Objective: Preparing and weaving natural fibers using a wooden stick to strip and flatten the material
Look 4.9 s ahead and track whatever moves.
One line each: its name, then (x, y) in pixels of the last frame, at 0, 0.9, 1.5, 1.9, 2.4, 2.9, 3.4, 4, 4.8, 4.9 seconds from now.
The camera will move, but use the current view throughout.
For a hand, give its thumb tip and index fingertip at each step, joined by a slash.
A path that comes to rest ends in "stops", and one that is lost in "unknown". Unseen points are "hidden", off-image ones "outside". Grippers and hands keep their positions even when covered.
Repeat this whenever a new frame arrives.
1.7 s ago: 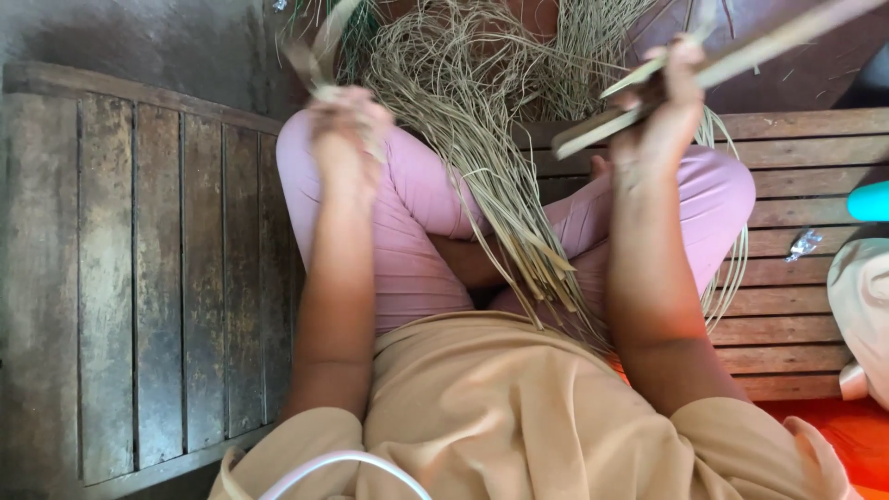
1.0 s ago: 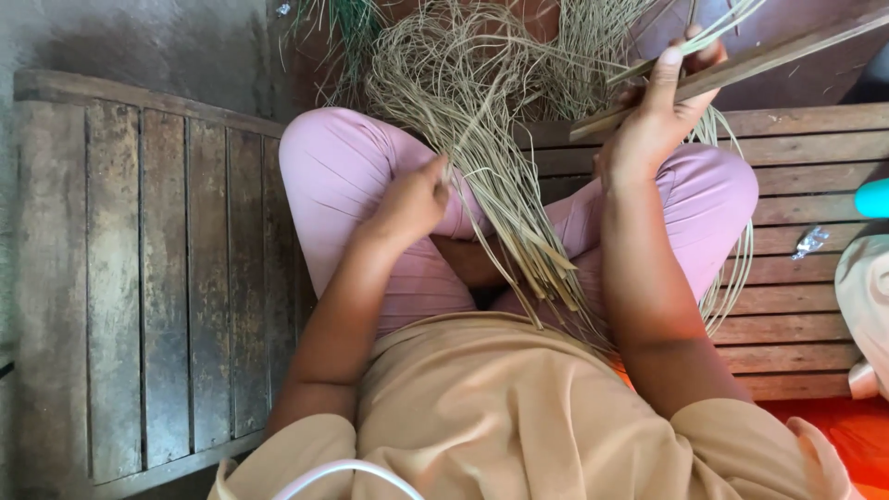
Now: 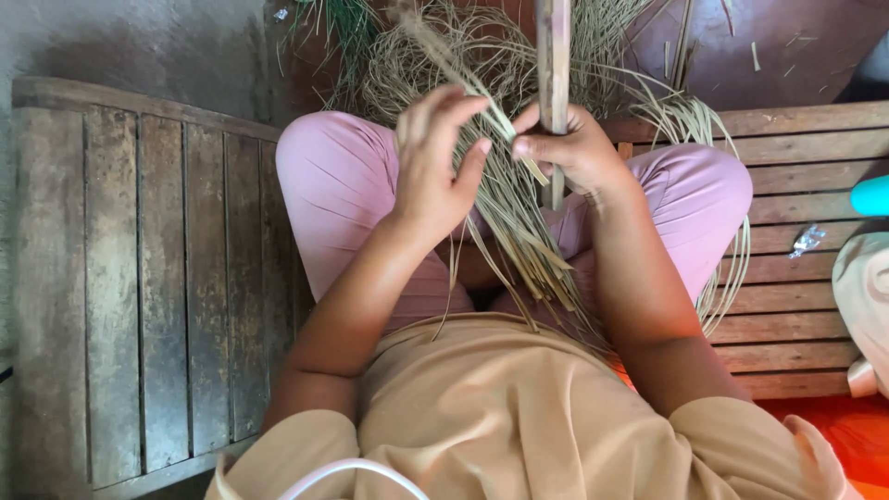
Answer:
flat wooden stick with pink end: (553, 83) (525, 96) (533, 84) (511, 101) (567, 68) (532, 82) (528, 88) (542, 86) (554, 76) (552, 74)
pale split fiber strip: (475, 94) (470, 75) (487, 84) (455, 51) (433, 57) (474, 80) (423, 85) (479, 83) (440, 70) (435, 70)
left hand: (484, 140)/(482, 106) (486, 91)/(483, 85) (513, 86)/(525, 99) (504, 80)/(515, 87) (449, 47)/(469, 40) (518, 85)/(527, 111) (444, 81)/(459, 79) (512, 78)/(522, 86) (453, 63)/(468, 71) (467, 67)/(482, 73)
right hand: (512, 147)/(514, 137) (516, 103)/(516, 108) (524, 95)/(516, 95) (504, 120)/(513, 133) (529, 81)/(554, 68) (534, 95)/(526, 117) (541, 117)/(519, 140) (524, 95)/(524, 111) (532, 96)/(541, 113) (527, 94)/(539, 94)

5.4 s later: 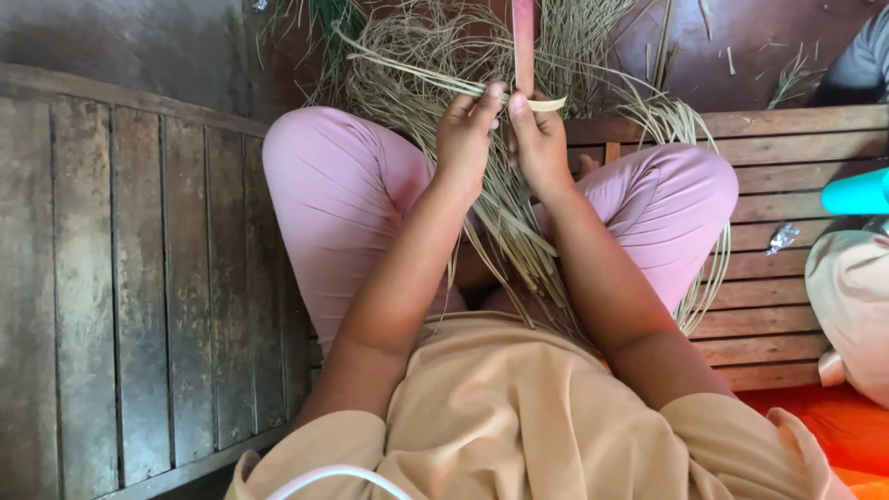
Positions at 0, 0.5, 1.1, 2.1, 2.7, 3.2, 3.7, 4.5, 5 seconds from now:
flat wooden stick with pink end: (524, 86) (543, 94) (539, 93) (557, 88) (456, 197) (591, 100) (608, 104) (524, 100) (534, 91)
pale split fiber strip: (458, 86) (401, 64) (453, 80) (431, 73) (388, 56) (544, 105) (546, 54) (553, 105) (564, 118)
left hand: (498, 87)/(499, 105) (413, 58)/(426, 60) (495, 87)/(491, 75) (448, 75)/(463, 63) (461, 81)/(469, 93) (513, 163)/(515, 181) (459, 107)/(458, 108) (491, 124)/(483, 132) (515, 112)/(527, 94)
right hand: (512, 101)/(510, 138) (529, 118)/(529, 138) (535, 97)/(520, 122) (525, 99)/(542, 100) (482, 195)/(487, 194) (523, 119)/(577, 123) (597, 75)/(588, 79) (514, 126)/(505, 127) (533, 105)/(520, 133)

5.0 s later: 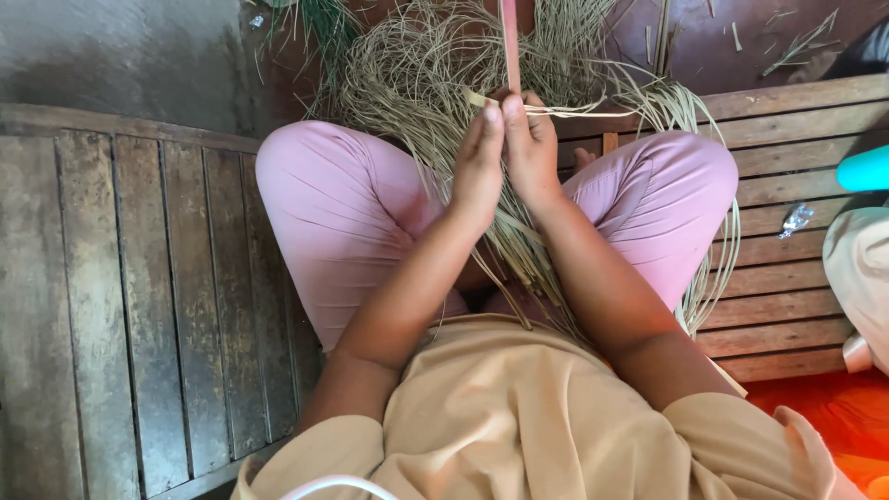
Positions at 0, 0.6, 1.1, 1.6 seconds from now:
flat wooden stick with pink end: (513, 86) (496, 95) (475, 120) (575, 92)
pale split fiber strip: (545, 111) (542, 103) (457, 131) (448, 85)
left hand: (493, 109)/(507, 89) (483, 86)/(506, 65) (377, 44)/(395, 41) (286, 45)/(320, 34)
right hand: (512, 100)/(503, 129) (505, 112)/(504, 145) (508, 160)/(502, 195) (630, 52)/(557, 81)

